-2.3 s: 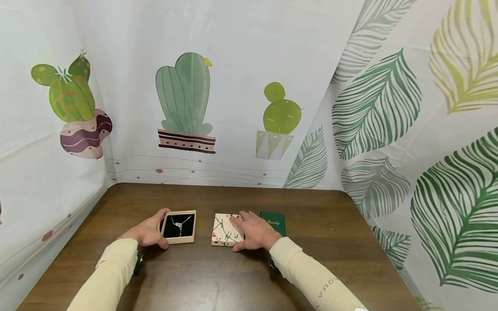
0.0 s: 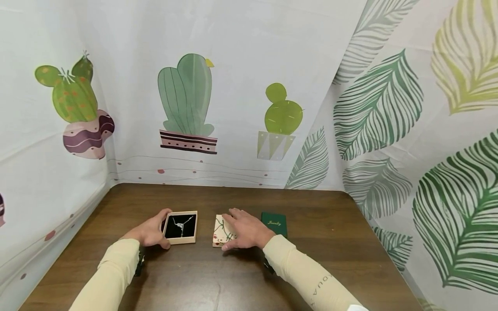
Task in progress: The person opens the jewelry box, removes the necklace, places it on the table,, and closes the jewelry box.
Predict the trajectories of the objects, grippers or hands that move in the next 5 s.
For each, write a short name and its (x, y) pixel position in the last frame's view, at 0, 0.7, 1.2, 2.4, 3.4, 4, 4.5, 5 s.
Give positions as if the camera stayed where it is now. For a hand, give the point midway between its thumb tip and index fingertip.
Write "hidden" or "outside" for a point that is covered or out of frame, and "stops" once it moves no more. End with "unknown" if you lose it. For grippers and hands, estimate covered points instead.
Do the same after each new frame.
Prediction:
right hand: (224, 232) (209, 233) (197, 231) (186, 235) stops

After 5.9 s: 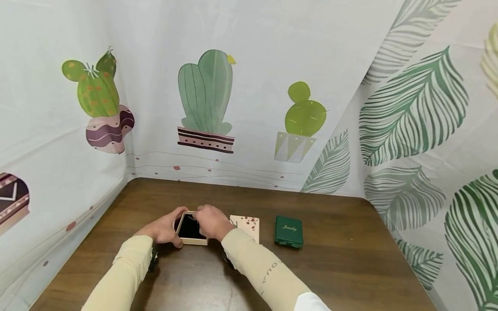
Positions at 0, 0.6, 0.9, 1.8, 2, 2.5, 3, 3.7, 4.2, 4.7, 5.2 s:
silver pendant necklace: (193, 217) (193, 212) (192, 211) (188, 215) (189, 218) (192, 227) (194, 227) (194, 227) (195, 216) (200, 210) (204, 207)
black foam insert: (192, 226) (192, 226) (192, 226) (192, 226) (192, 225) (192, 225) (193, 225) (193, 224) (194, 215) (200, 209) (203, 207)
left hand: (186, 230) (187, 231) (186, 230) (187, 230) (187, 230) (187, 231) (187, 229) (186, 230) (183, 228) (185, 228) (188, 212)
right hand: (200, 224) (199, 214) (198, 213) (191, 216) (191, 221) (193, 228) (206, 214) (204, 215) (207, 205) (213, 199) (217, 197)

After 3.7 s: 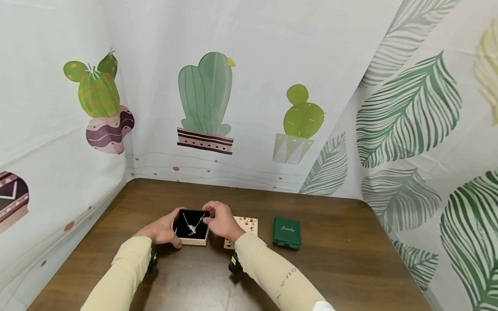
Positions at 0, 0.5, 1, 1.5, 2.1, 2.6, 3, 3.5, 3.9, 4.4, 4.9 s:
silver pendant necklace: (192, 227) (194, 217) (199, 210) (203, 207) (203, 206) (205, 204) (201, 201) (201, 200) (205, 195) (208, 188) (212, 183)
black foam insert: (191, 225) (193, 216) (199, 209) (202, 207) (203, 206) (202, 206) (201, 207) (201, 208) (204, 211) (204, 214) (204, 218)
left hand: (185, 230) (181, 229) (184, 228) (187, 212) (196, 204) (198, 204) (198, 206) (199, 207) (199, 210) (199, 213) (198, 217)
right hand: (203, 216) (206, 205) (212, 199) (216, 197) (218, 197) (204, 206) (205, 209) (205, 204) (205, 197) (209, 187) (213, 176)

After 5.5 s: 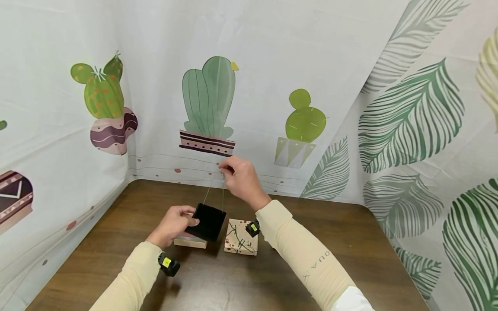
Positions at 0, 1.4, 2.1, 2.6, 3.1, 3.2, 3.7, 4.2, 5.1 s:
silver pendant necklace: (218, 184) (229, 187) (223, 194) (223, 195) (221, 200) (221, 200) (225, 186) (219, 210) (215, 229)
black foam insert: (206, 222) (200, 226) (192, 221) stops
left hand: (201, 218) (193, 223) (185, 217) stops
right hand: (221, 169) (231, 164) (225, 172) (225, 174) (226, 178) (226, 178) (230, 167) (224, 201) (215, 251)

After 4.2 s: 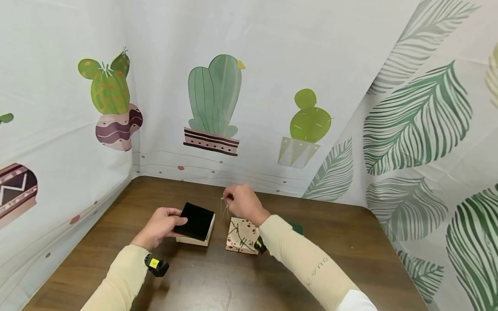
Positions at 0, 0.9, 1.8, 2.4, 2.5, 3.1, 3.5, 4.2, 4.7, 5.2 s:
silver pendant necklace: (225, 207) (221, 227) (221, 236) (218, 248) stops
black foam insert: (195, 221) (192, 219) (194, 219) (196, 220) (197, 221) (204, 222) (205, 222) (210, 222) stops
left hand: (186, 218) (184, 216) (186, 216) (188, 218) (189, 218) (199, 221) (201, 220) (197, 217) (192, 222) (193, 225)
right hand: (227, 200) (217, 249) (214, 267) (214, 241) (214, 236) (214, 225) (213, 226) (218, 226) stops

